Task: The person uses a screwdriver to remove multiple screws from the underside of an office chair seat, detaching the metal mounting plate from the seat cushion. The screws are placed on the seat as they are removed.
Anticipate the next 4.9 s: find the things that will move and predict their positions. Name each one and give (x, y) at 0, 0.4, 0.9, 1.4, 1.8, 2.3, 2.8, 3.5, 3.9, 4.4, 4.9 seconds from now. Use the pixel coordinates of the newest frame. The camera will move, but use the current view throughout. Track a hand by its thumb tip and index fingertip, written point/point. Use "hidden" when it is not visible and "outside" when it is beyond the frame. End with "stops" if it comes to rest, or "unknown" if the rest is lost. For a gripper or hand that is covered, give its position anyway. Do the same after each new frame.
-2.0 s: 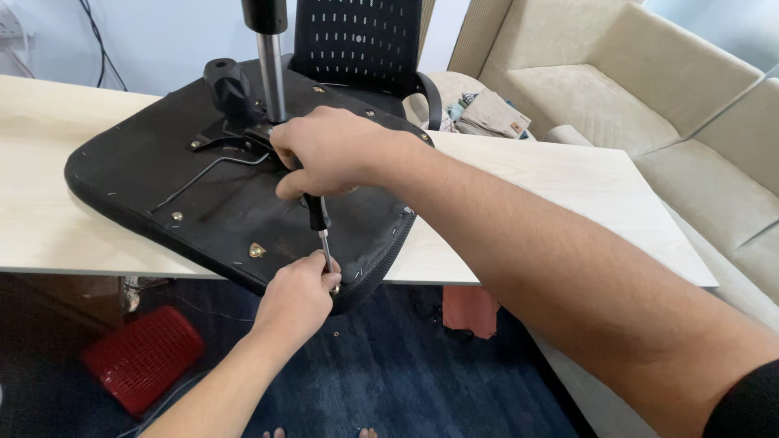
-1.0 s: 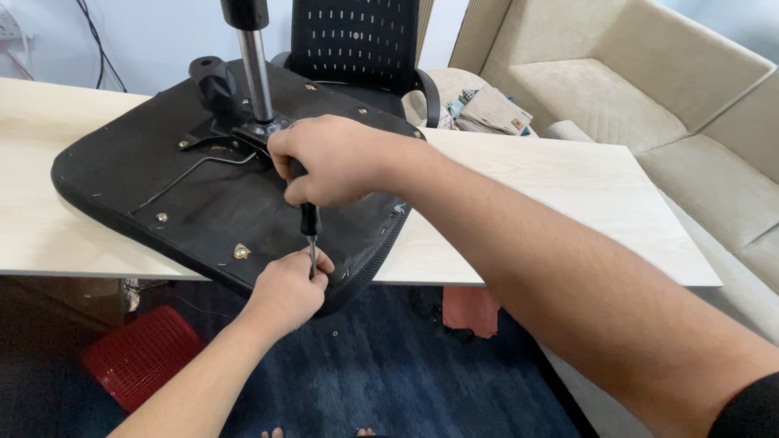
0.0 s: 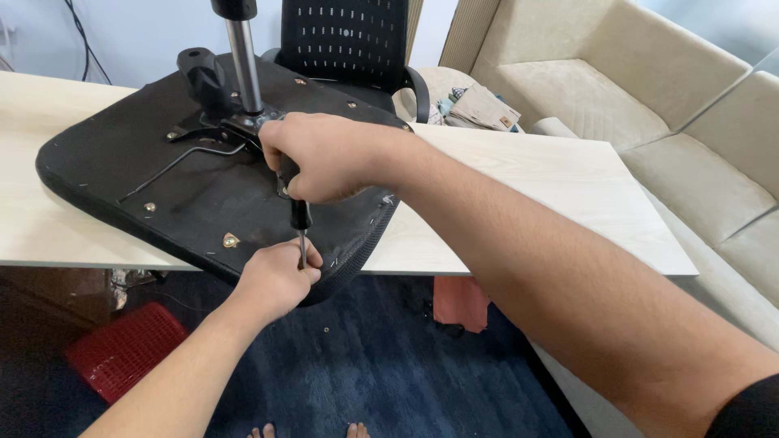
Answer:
right hand: (286, 191)/(275, 166) (288, 187)/(274, 168) (295, 189)/(284, 171) (286, 188)/(287, 167) (309, 189)/(281, 167) (309, 187)/(288, 162) (315, 188)/(292, 162) (274, 186)/(272, 175) (279, 189)/(273, 171) (280, 176)/(284, 160) (290, 189)/(296, 163)

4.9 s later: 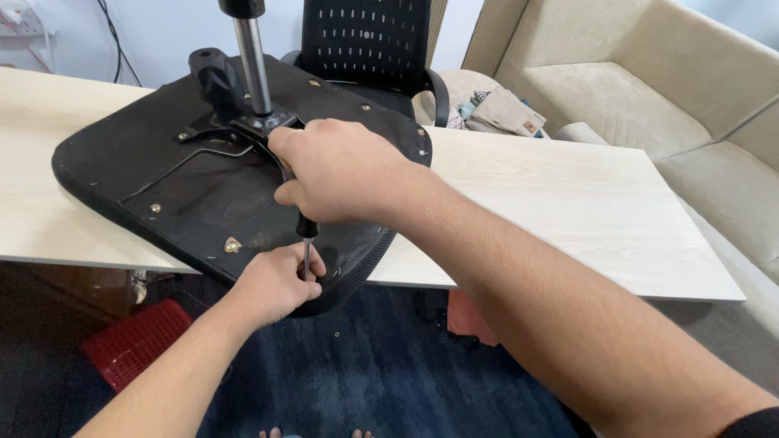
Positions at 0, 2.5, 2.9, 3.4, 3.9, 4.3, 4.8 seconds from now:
black-handled screwdriver: (307, 227) hidden (356, 209) (329, 212) (321, 222) (323, 224) (327, 238)
left hand: (317, 290)/(315, 277) (313, 268)/(321, 260) (326, 268)/(333, 259) (331, 281)/(338, 274) (331, 288)/(342, 281) (333, 295)/(342, 282) (335, 305)/(339, 287)

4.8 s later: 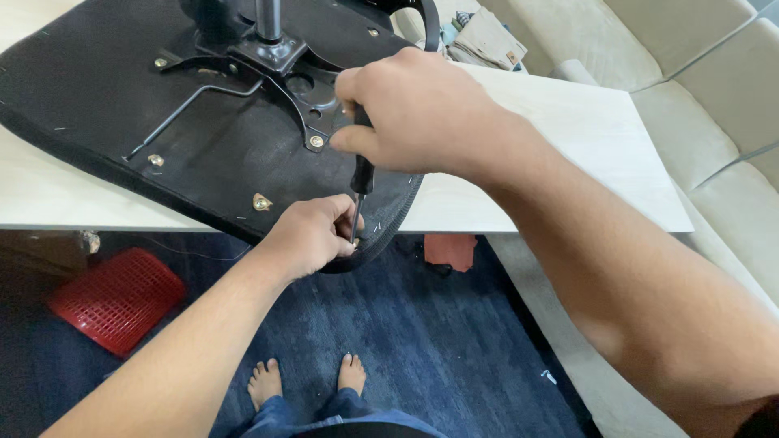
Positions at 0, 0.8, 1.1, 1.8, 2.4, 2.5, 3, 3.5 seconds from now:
right hand: (353, 147)/(366, 117) (357, 154)/(345, 128) (365, 135)/(387, 117) (361, 158)/(357, 118) (363, 164)/(350, 135) (351, 152)/(356, 128) (355, 152)/(370, 130) (351, 149)/(369, 117)

